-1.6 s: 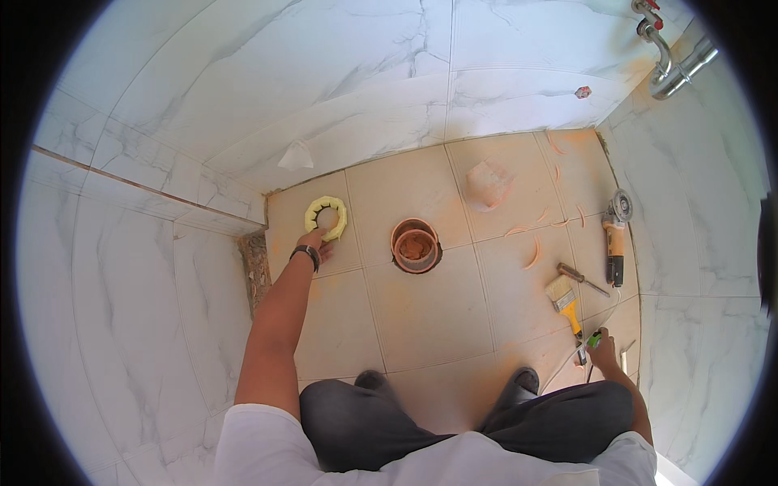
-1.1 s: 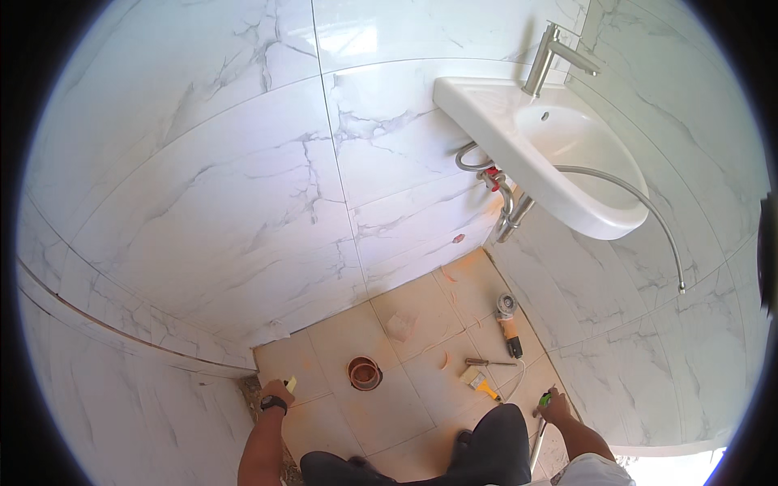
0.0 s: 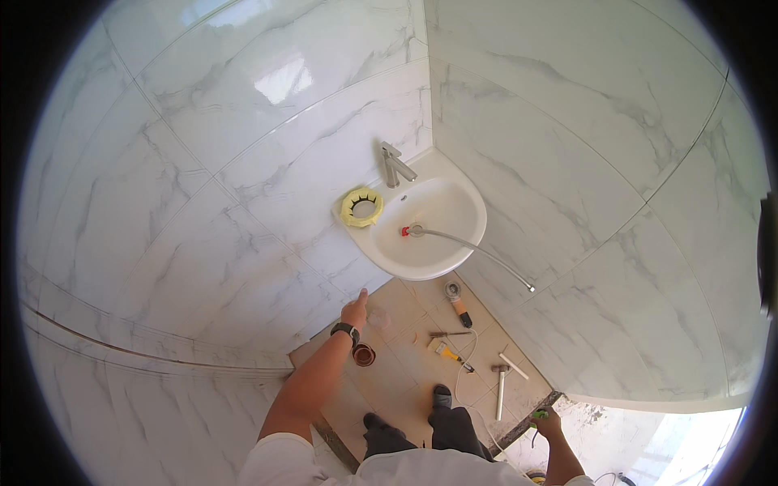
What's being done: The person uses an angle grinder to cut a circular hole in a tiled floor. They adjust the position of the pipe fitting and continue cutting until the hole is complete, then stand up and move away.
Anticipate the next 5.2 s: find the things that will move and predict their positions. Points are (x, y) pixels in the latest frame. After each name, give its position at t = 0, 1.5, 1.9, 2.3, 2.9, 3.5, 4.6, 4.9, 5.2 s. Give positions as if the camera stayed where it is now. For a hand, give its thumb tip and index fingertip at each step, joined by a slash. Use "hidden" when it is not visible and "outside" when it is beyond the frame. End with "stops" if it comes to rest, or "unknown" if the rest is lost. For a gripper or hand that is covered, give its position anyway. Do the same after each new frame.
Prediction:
green tape measure: (539, 416) (398, 423) (423, 410) (411, 408) (415, 406) (428, 418) (494, 440) (488, 416) (488, 430)
left hand: (367, 293)/(362, 301) (314, 363)/(317, 362) (342, 365)/(333, 359) (330, 449)/(323, 448) (332, 449)/(330, 449) (322, 446)/(319, 441) (316, 458)/(319, 461) (302, 431)/(302, 431) (316, 443)/(315, 443)
right hand: (530, 422)/(542, 409) (391, 427)/(396, 414) (418, 407)/(422, 408) (406, 406)/(410, 406) (410, 404)/(414, 404) (423, 416)/(427, 417) (485, 423)/(487, 433) (477, 402)/(482, 408) (478, 418)/(484, 422)

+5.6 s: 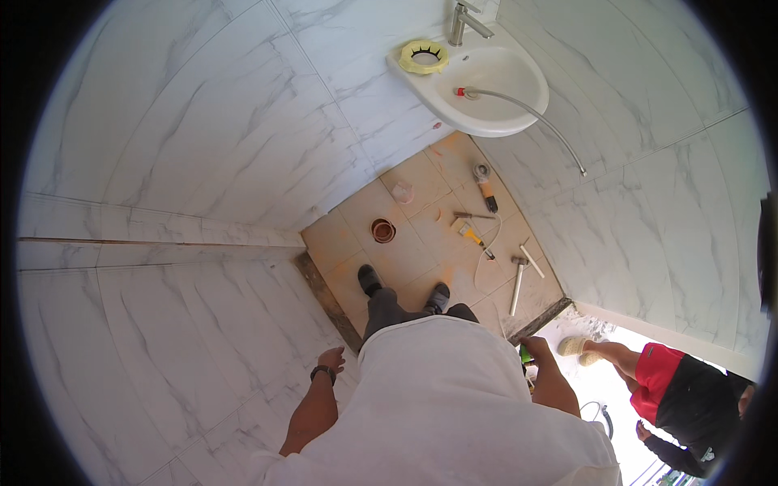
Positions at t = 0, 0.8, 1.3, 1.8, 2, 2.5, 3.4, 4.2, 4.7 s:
green tape measure: (525, 355) (522, 337) (525, 329) (527, 342) (525, 339) (518, 288) (509, 273) (515, 383) (557, 390)
left hand: (346, 348)/(344, 349) (358, 373)/(347, 362) (346, 337)/(342, 334) (350, 354)/(349, 343) (346, 354)/(346, 348) (347, 361)/(345, 355) (309, 260)/(316, 240) (403, 244)/(400, 240) (537, 236)/(529, 231)
right hand: (518, 336)/(519, 345) (513, 322)/(516, 327) (518, 312)/(519, 316) (520, 325)/(522, 328) (519, 322)/(520, 324) (523, 271)/(512, 277) (494, 273)/(518, 263) (515, 372)/(503, 381) (559, 381)/(544, 384)

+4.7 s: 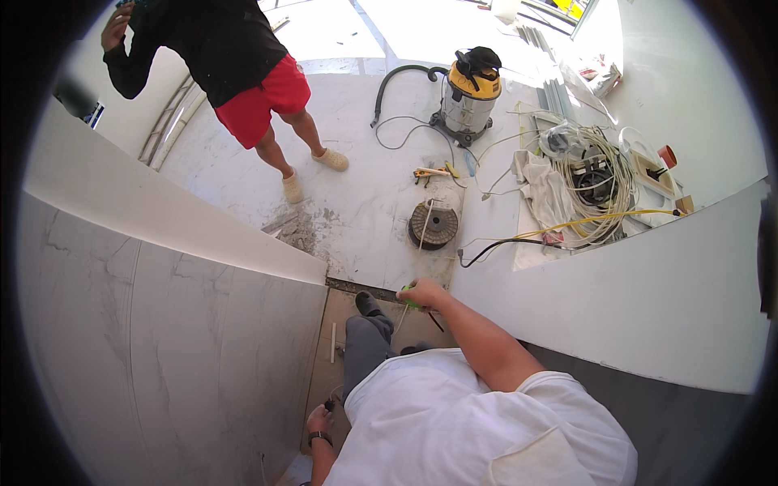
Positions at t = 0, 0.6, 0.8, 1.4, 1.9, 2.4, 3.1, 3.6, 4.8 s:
green tape measure: (407, 295) (475, 185) (503, 154) (554, 113) (553, 116) (553, 116) (553, 116) hidden hidden
white cloth rag: (542, 188) (542, 188) (542, 188) (542, 188) (544, 191) (523, 7) (434, 107) (433, 71) (338, 6)
left hand: (319, 405)/(322, 406) (301, 288)/(302, 289) (306, 242)/(307, 246) (289, 225)/(288, 228) (303, 201)/(300, 206) (301, 188)/(300, 196) (311, 168)/(310, 175) (319, 124)/(318, 133) (330, 59)/(321, 66)
right hand: (399, 298)/(413, 297) (464, 191)/(479, 191) (492, 158)/(510, 164) (546, 119)/(564, 131) (568, 215)/(576, 220) (541, 19)/(548, 28) (442, 124)/(440, 125) (432, 74)/(433, 78) (365, 10)/(365, 13)

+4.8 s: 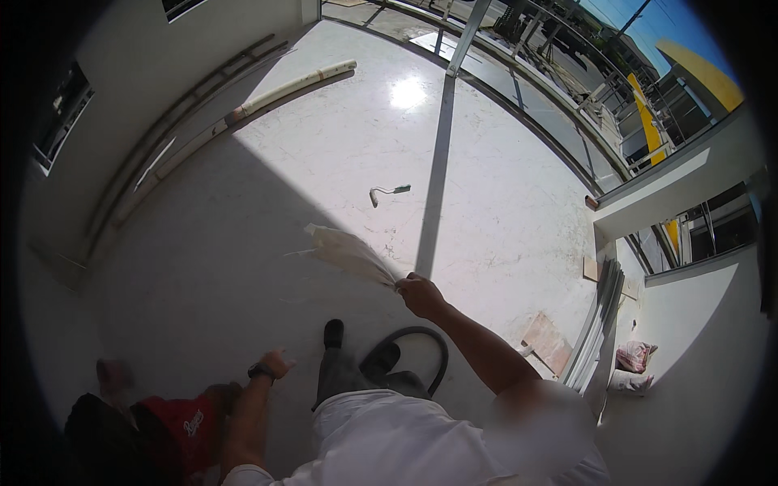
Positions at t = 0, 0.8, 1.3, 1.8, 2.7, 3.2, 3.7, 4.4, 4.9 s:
white cloth rag: (353, 256) (380, 312) (365, 298) (394, 297) (353, 314) (409, 332) (413, 303) (504, 225) (472, 198)
left hand: (295, 365)/(283, 349) (293, 305)/(291, 301) (310, 298)/(304, 293) (302, 249)/(306, 259) (285, 246)/(288, 254) (310, 255)/(303, 256) (299, 257)/(295, 249) (300, 238)/(285, 234) (272, 217)/(280, 220)
right hand: (401, 291)/(399, 290) (397, 313)/(403, 309) (391, 321)/(396, 323) (401, 327)/(402, 326) (398, 332)/(403, 333) (432, 338)/(434, 339) (407, 316)/(404, 311) (512, 231)/(509, 231) (494, 194)/(491, 194)

